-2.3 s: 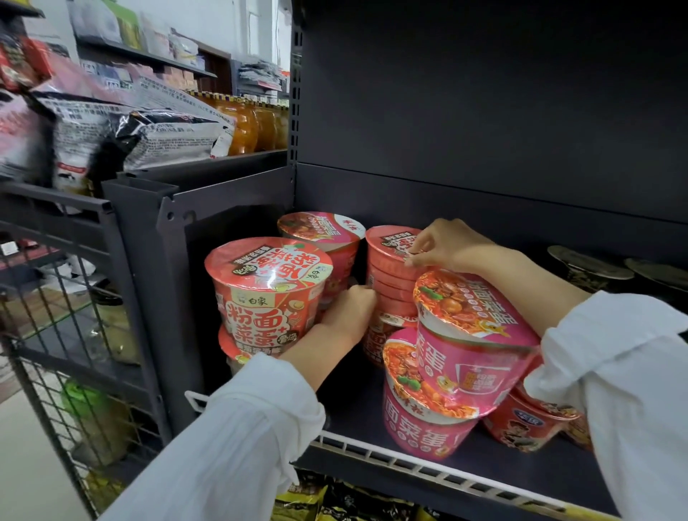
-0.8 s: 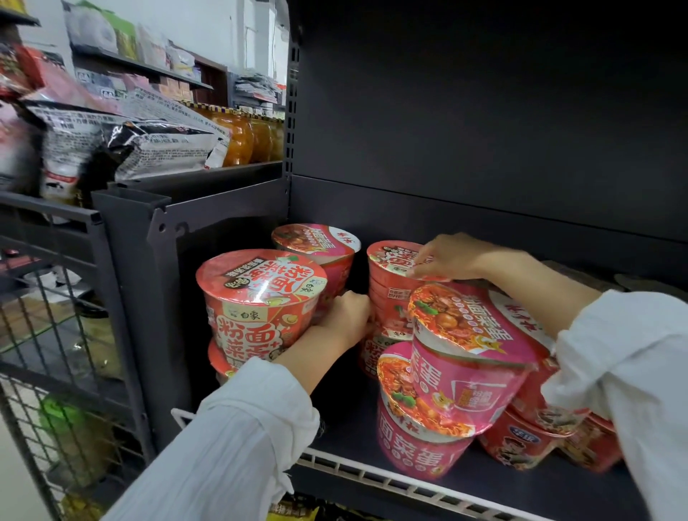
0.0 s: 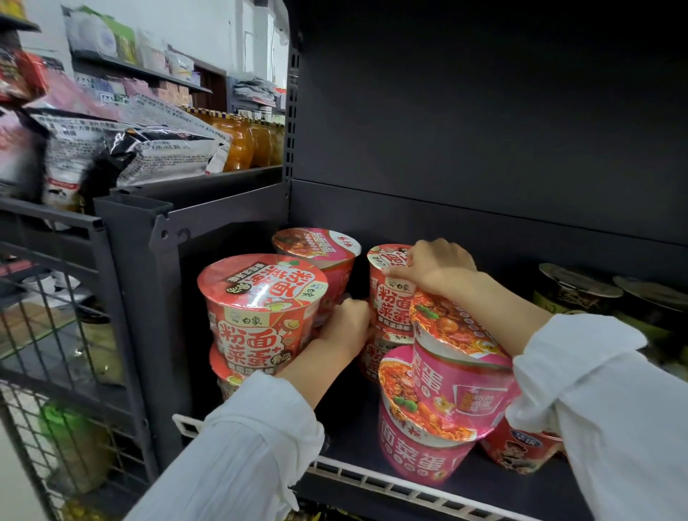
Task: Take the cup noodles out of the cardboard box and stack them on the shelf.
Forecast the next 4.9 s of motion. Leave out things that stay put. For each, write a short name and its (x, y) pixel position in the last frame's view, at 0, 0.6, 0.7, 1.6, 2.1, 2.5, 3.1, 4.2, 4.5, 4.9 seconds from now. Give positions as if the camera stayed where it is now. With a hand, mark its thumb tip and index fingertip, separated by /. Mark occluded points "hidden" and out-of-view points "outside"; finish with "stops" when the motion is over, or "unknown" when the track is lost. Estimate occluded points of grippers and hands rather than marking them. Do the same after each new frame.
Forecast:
large red noodle bowl: (393, 284) (412, 269) stops
large pink noodle bowl: (460, 365) (467, 368) (464, 366) (402, 346) (393, 345) (393, 348) (394, 340) stops
large pink noodle bowl: (424, 434) (425, 435) (426, 438) (380, 434) (377, 435) (378, 444) (370, 408) stops
small red noodle cup: hidden hidden hidden (492, 316) (492, 316) (492, 316) (492, 316) (476, 308) (481, 311) (489, 315)
small red noodle cup: hidden hidden hidden (471, 413) (471, 413) (471, 413) hidden (479, 360) (485, 363) (486, 366)
left hand: (374, 325)/(368, 320) (374, 365)/(406, 359) (387, 396)/(424, 373) (381, 422)/(355, 386) (365, 421)/(346, 389) (368, 416)/(359, 402) (498, 407)/(502, 384) (463, 347)/(456, 336) (458, 342)/(450, 328) (455, 346)/(451, 339)
right hand: (380, 269)/(417, 272) (429, 301)/(438, 281) (436, 310)/(452, 291) (409, 352)/(391, 312) (395, 350)/(384, 314) (395, 357)/(383, 319) (542, 348)/(530, 326) (494, 316)/(473, 289) (494, 310)/(475, 290) (501, 297)/(480, 284)

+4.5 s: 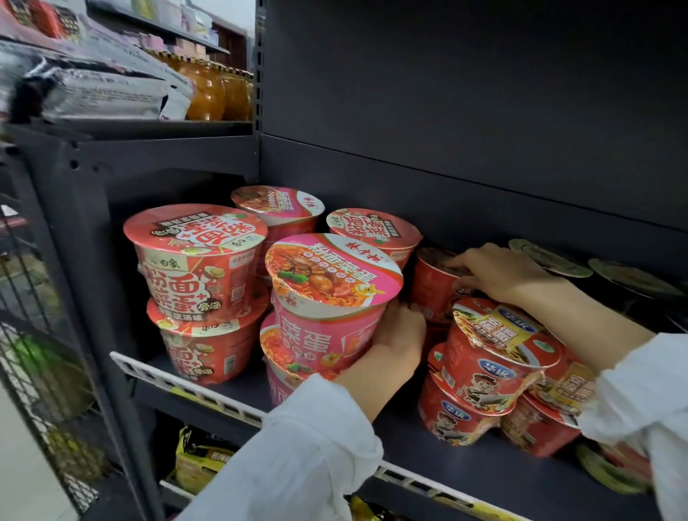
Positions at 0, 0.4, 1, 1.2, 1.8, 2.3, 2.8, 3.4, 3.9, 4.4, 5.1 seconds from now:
small red noodle cup: (439, 283) (444, 286) (446, 284) (446, 284) (447, 279) (441, 281) (439, 282) (436, 283) (452, 275) stops
small red noodle cup: (498, 356) (498, 356) (498, 356) (498, 356) (498, 356) (498, 356) (498, 356) (498, 356) (498, 356) (484, 361) (433, 341)
small red noodle cup: (459, 413) (459, 413) (459, 413) (459, 413) (459, 413) (459, 413) (459, 413) (459, 413) (459, 413) (457, 413) (419, 401)
left hand: (409, 312)/(406, 298) (405, 315)/(406, 309) (414, 317)/(413, 309) (411, 326)/(408, 323) (410, 317)/(412, 309) (399, 322)/(404, 325) (403, 321)/(409, 323) (402, 325)/(409, 328) (434, 328)/(441, 323) (429, 390)/(442, 358) (397, 382)/(383, 377)
right hand: (450, 282)/(436, 261) (457, 268)/(440, 254) (459, 275)/(444, 258) (462, 270)/(447, 256) (462, 269)/(449, 253) (468, 291)/(437, 268) (442, 281)/(445, 274) (433, 274)/(438, 260) (458, 286)/(453, 268) (484, 368)/(482, 317) (422, 334)/(437, 304)

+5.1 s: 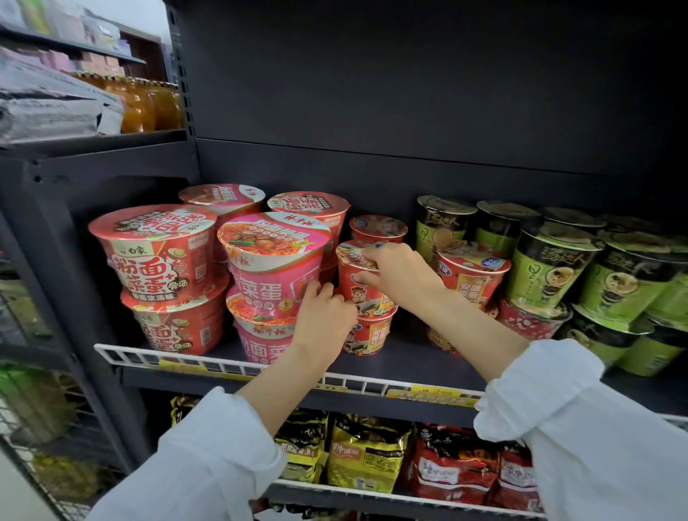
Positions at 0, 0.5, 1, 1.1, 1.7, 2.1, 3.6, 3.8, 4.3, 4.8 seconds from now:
pink and green noodle cup: hidden hidden hidden hidden (424, 287) (424, 287) (424, 287) (425, 284) (427, 279) (430, 273)
left hand: (344, 315)/(334, 316) (344, 308)/(344, 304) (336, 322)/(337, 319) (341, 311)/(339, 304) (410, 287)/(413, 279) (430, 247)/(425, 237) (430, 222)/(430, 209) (435, 248)/(436, 248) (441, 272)/(437, 267) (425, 266)/(415, 260)
right hand: (352, 271)/(363, 250) (373, 283)/(370, 246) (383, 287)/(369, 246) (381, 284)/(368, 241) (445, 259)/(444, 234) (453, 276)/(456, 242) (459, 238)/(463, 194) (454, 249)/(452, 230) (450, 251)/(454, 255) (447, 229)/(470, 224)

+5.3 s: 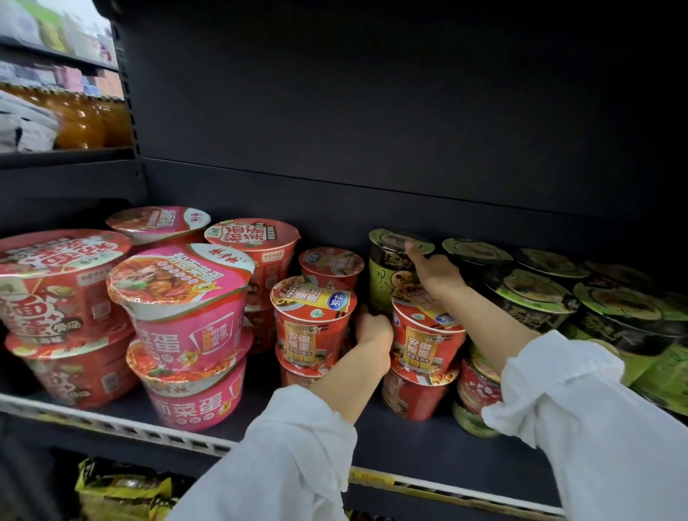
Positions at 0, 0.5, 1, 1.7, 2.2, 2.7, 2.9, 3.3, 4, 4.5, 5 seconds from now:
small red noodle cup: (427, 333) (426, 337) (415, 338) (404, 343) (395, 334) (393, 338) (392, 335) (410, 338) (403, 332) (395, 328) (395, 328)
small red noodle cup: (415, 392) (415, 392) (409, 395) (398, 400) (392, 397) (391, 397) (393, 397) (407, 410) (395, 403) (399, 387) (399, 387)
left hand: (376, 315)/(373, 304) (386, 341)/(383, 335) (386, 364)/(383, 362) (385, 384)/(368, 358) (392, 381)/(363, 358) (383, 378)/(362, 362) (387, 378)/(364, 358) (421, 363)/(388, 347) (394, 338)/(398, 294) (452, 324)/(468, 301) (459, 328)/(455, 314)
right hand: (408, 240)/(419, 269) (405, 306)/(422, 310) (400, 334)/(406, 308) (399, 342)/(392, 303) (384, 338)/(384, 295) (378, 330)/(393, 296) (379, 331)/(395, 298) (460, 308)/(459, 288) (394, 377)/(418, 336) (510, 276)/(503, 256) (494, 290)/(493, 281)

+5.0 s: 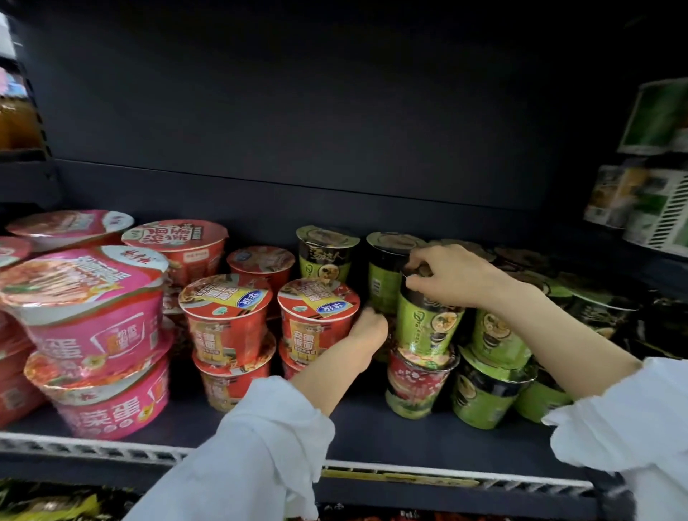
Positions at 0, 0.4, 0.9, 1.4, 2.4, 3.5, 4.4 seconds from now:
pink and green noodle cup: (387, 335) (384, 326) (384, 325) (385, 323) (386, 320) (389, 326) (390, 332)
left hand: (383, 316)/(383, 303) (385, 322)/(378, 296) (377, 333)/(363, 295) (377, 339)/(368, 299) (379, 322)/(368, 292) (380, 328)/(373, 291) (374, 313)/(371, 293)
right hand: (402, 276)/(405, 269) (396, 242)/(395, 233) (379, 252)/(384, 251) (392, 251)/(389, 244) (401, 247)/(406, 247) (387, 252)/(416, 246) (377, 250)/(395, 248)

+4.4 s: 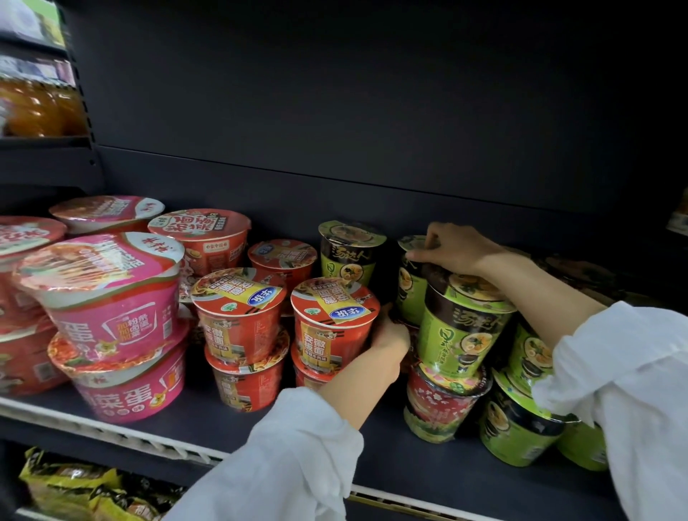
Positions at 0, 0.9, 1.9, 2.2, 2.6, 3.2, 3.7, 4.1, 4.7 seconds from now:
pink and green noodle cup: (411, 346) (407, 329) (408, 331) (392, 337) (392, 337) hidden hidden hidden hidden
green and black noodle cup: (462, 327) (462, 327) (462, 327) (458, 329) (439, 335) (434, 328) (424, 325) (421, 324) (426, 330)
pink and green noodle cup: (441, 405) (441, 405) (441, 405) (441, 403) (424, 412) (409, 404) (403, 406) (407, 406) (417, 420)
left hand: (397, 320)/(396, 298) (404, 330)/(393, 301) (411, 332)/(401, 305) (445, 418)/(403, 328) (442, 415)/(403, 340) (379, 396)/(381, 360) (402, 385)/(395, 361) (381, 421)/(389, 405) (393, 404)/(394, 387)
right hand: (404, 252)/(426, 251) (425, 262)/(406, 249) (437, 253)/(427, 248) (449, 293)/(451, 282) (417, 306)/(429, 280) (437, 302)/(432, 275) (431, 326)/(430, 267) (413, 325)/(440, 280) (424, 333)/(428, 272)

